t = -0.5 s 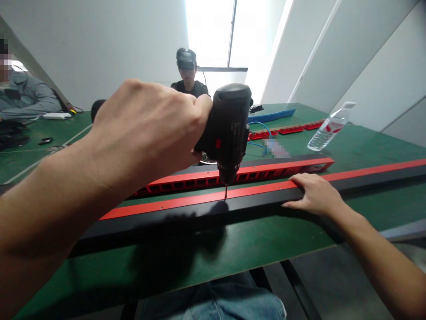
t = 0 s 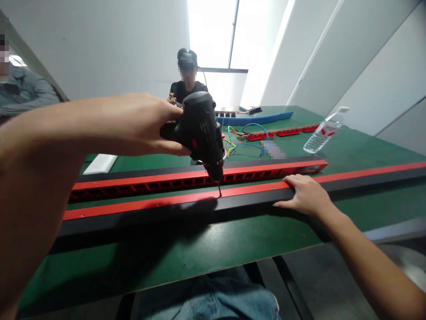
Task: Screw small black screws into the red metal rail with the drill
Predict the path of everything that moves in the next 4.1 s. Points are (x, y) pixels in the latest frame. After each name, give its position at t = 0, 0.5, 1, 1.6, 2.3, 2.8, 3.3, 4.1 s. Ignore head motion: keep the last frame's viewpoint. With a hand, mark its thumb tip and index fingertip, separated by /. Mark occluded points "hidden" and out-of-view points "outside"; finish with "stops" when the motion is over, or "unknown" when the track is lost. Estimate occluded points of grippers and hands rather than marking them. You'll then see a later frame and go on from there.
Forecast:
black cordless drill: (198, 132) (160, 125) (160, 177) (165, 186) (150, 177) (149, 175) (152, 177) (156, 180)
long red and black metal rail: (220, 199) (215, 200) (212, 202) (217, 201) stops
small black screw: hidden hidden hidden hidden hidden hidden (210, 147) (226, 154)
left hand: (177, 141)/(179, 134) (148, 138)/(152, 129) (170, 180)/(167, 184) (174, 198)/(171, 190) (164, 184)/(161, 181) (161, 184)/(161, 181) (163, 186)/(163, 182) (166, 189)/(165, 185)
right hand: (273, 203)/(283, 188) (241, 211)/(256, 191) (221, 215)/(240, 195) (250, 153)/(241, 171) (212, 146)/(217, 151) (211, 163)/(212, 161) (210, 150)/(215, 154) (226, 155)/(227, 159)

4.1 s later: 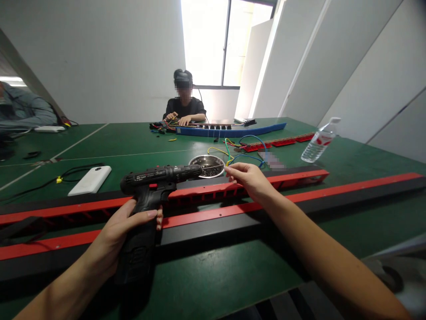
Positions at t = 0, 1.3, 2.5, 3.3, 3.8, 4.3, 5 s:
right hand: (225, 169)/(226, 173) (228, 168)/(231, 181) stops

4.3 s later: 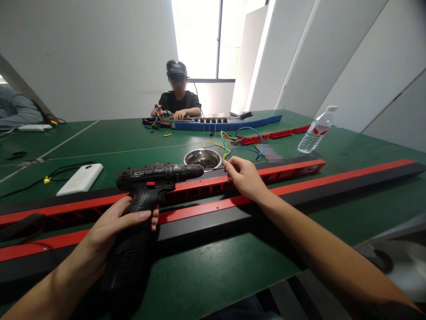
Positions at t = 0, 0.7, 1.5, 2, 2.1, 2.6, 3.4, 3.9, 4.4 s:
black cordless drill: (144, 201) (144, 201) (144, 201) (143, 200) (143, 200) (127, 186) (131, 174) (179, 145) (217, 133)
small black screw: (225, 165) (225, 166) (225, 166) (224, 165) (225, 166) (233, 173) (219, 209) (220, 212) (221, 218)
left hand: (153, 214)/(151, 201) (154, 213)/(152, 202) (155, 215)/(153, 203) (155, 214)/(152, 201) (154, 212)/(152, 200) (135, 211)/(137, 189) (111, 211)/(131, 172) (161, 171)/(164, 153) (195, 133)/(183, 129)
right hand: (223, 162)/(227, 174) (223, 162)/(227, 174) (222, 162)/(227, 174) (222, 162)/(228, 174) (223, 162)/(228, 174) (235, 172)/(239, 180) (224, 220)/(216, 210) (223, 221)/(220, 192) (223, 224)/(221, 202)

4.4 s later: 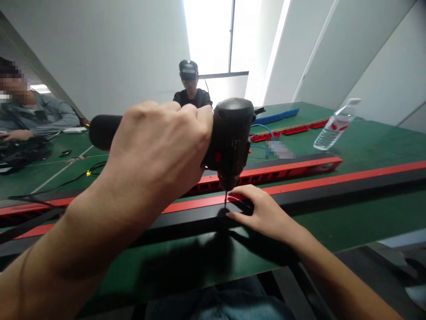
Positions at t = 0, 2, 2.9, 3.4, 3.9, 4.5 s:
black cordless drill: (223, 138) (138, 169) (165, 197) (159, 189) stops
long red and black metal rail: (226, 206) (205, 210) stops
left hand: (206, 139)/(196, 134) (156, 191)/(156, 185) (178, 193)/(177, 198) (167, 188)/(172, 191) stops
right hand: (230, 214)/(229, 195) (269, 211)/(278, 190) (235, 159)/(240, 175) (212, 155)/(215, 159) (217, 165)/(218, 165) (217, 153)/(218, 159)

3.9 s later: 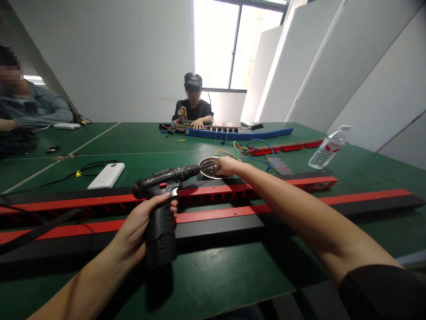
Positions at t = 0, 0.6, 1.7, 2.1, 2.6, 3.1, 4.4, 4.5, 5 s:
black cordless drill: (160, 197) (161, 195) (167, 204) stops
small black screw: hidden (220, 162) (239, 176) stops
left hand: (171, 197)/(177, 199) (171, 197)/(177, 201) (177, 207)/(179, 208) (177, 208)/(180, 212) unknown
right hand: (218, 176)/(219, 175) (221, 164)/(221, 170) (239, 173)/(241, 183) stops

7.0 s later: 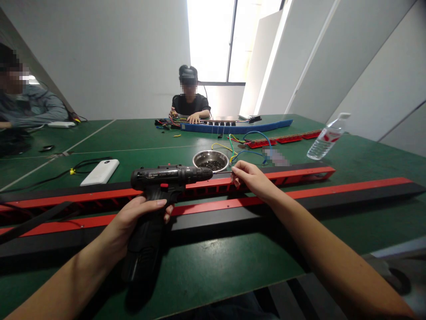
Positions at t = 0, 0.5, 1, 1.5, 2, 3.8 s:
black cordless drill: (157, 198) (157, 199) (158, 198) (158, 198) (158, 198) (205, 146)
small black screw: (232, 171) (232, 171) (233, 171) (233, 171) (233, 171) (233, 207)
left hand: (167, 202)/(171, 206) (168, 201)/(170, 208) (168, 201)/(170, 206) (169, 201)/(170, 207) (170, 202)/(171, 206) (184, 146)/(190, 142)
right hand: (230, 168)/(236, 175) (230, 168)/(236, 175) (230, 168)/(236, 176) (231, 169)/(236, 177) (230, 168)/(236, 176) (233, 221)/(228, 198)

